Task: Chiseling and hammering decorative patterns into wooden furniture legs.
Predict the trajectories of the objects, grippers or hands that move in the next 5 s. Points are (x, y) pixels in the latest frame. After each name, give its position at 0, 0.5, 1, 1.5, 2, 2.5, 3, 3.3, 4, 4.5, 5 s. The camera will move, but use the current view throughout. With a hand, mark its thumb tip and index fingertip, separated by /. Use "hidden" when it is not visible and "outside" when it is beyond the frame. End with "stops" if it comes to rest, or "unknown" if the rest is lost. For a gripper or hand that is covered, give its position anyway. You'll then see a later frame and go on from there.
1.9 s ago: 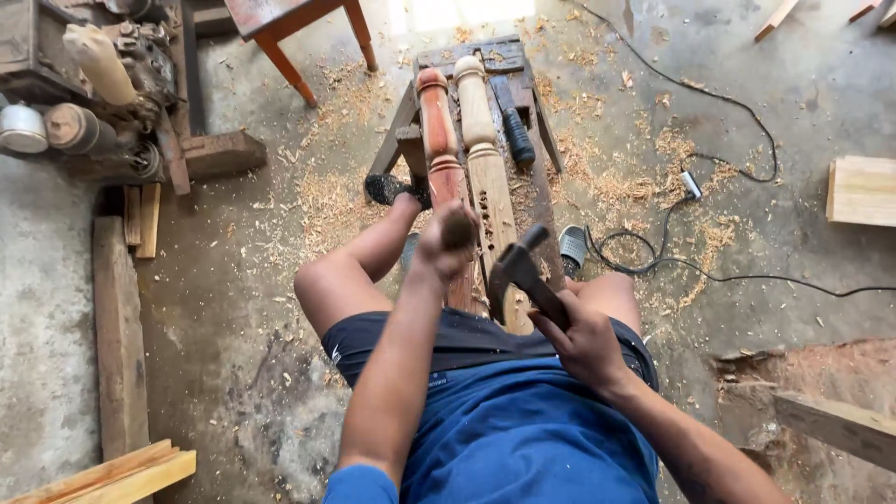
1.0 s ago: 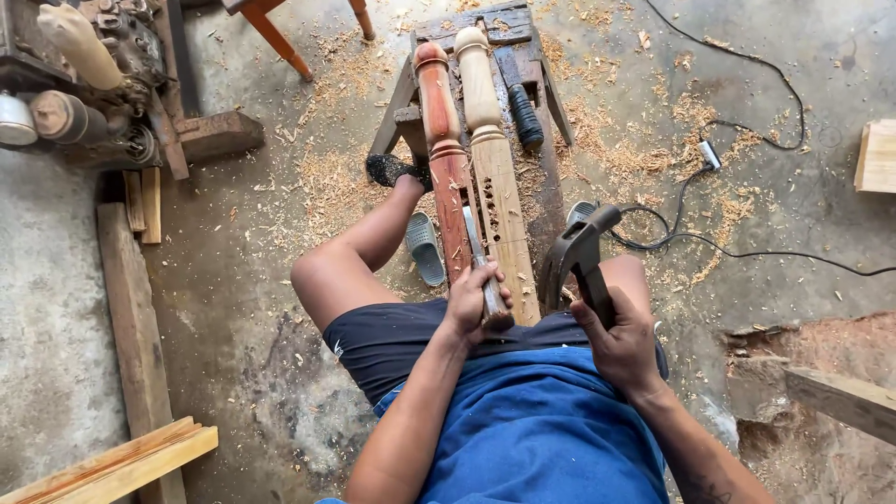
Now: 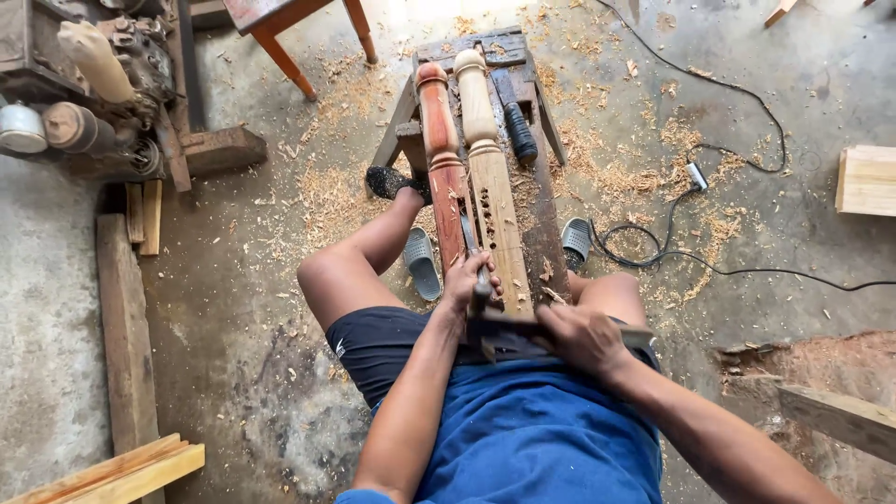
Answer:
wood-handled chisel: (476, 263) (478, 272) (428, 133) (448, 179) (418, 182) (467, 197) (473, 158) (467, 182) (444, 153) (453, 144) (466, 157)
claw hammer: (546, 332) (546, 311) (620, 317) (608, 303) (574, 293) (517, 211) (624, 278) (660, 284) (667, 296) (642, 282) (643, 281)
left hand: (486, 251)/(485, 254) (473, 285)/(477, 268) (459, 114)/(450, 126) (477, 170)/(468, 174) (449, 166)/(440, 178) (495, 196)/(484, 183) (496, 148)/(487, 138) (476, 120)/(481, 137) (468, 135)/(461, 140) (477, 131)/(468, 126) (479, 118)/(481, 145)
right hand: (540, 333)/(551, 317) (542, 330)/(553, 306) (600, 329)/(614, 321) (591, 320)/(603, 321) (557, 310)/(566, 309) (522, 236)/(545, 240) (623, 270)/(616, 297) (666, 273)/(644, 299) (674, 293)/(651, 317) (652, 275)/(633, 303) (653, 271)/(634, 300)

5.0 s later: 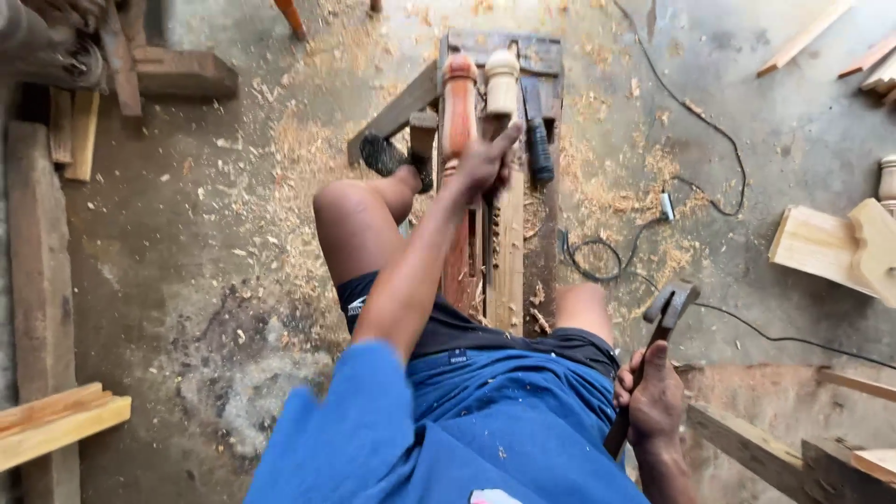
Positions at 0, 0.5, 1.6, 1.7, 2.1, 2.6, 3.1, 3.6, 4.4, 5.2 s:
wood-handled chisel: (493, 168) (635, 406) (653, 477) (627, 449) (575, 383) (551, 312) (538, 302) (540, 302) (531, 312) (541, 294)
claw hammer: (651, 350) (630, 427) (679, 478) (658, 453) (593, 402) (606, 381) (635, 359) (635, 356) (699, 365) (618, 438)
left hand: (519, 131)/(511, 158) (642, 447)/(674, 459) (527, 282)/(513, 227) (585, 485)/(602, 408) (632, 451)/(613, 426) (575, 347)/(582, 310) (573, 317)/(568, 292) (582, 322)/(578, 295) (569, 343)/(570, 322) (582, 300)/(570, 294)
right hand: (666, 345)/(635, 364) (661, 368)/(611, 368) (678, 454)/(634, 450) (651, 420)/(609, 419) (601, 371)/(569, 387) (613, 365)/(584, 382) (647, 359)/(610, 375) (650, 357)/(612, 375) (708, 400)/(656, 381) (558, 374)/(559, 363)

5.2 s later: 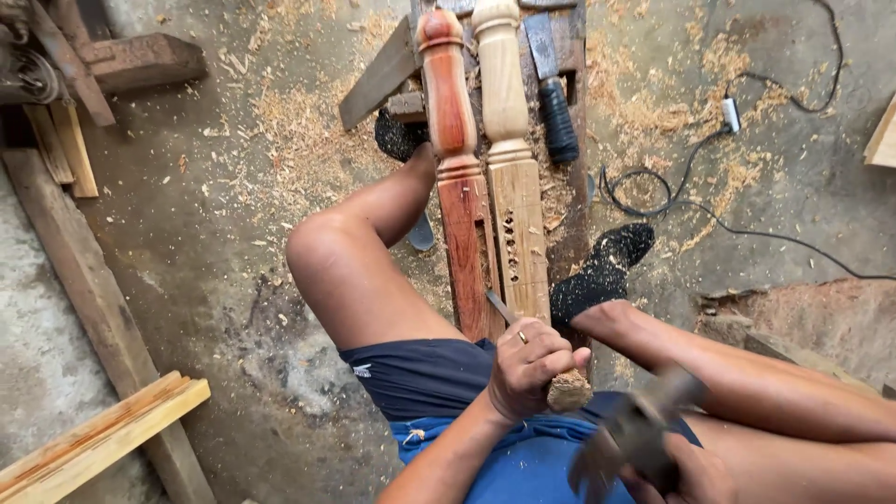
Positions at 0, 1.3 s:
wood-handled chisel: (538, 353) (483, 270)
claw hammer: (644, 445) (656, 385)
left hand: (589, 353)/(571, 357) (521, 269)/(509, 259)
right hand: (579, 375)/(581, 356) (634, 400)/(649, 388)

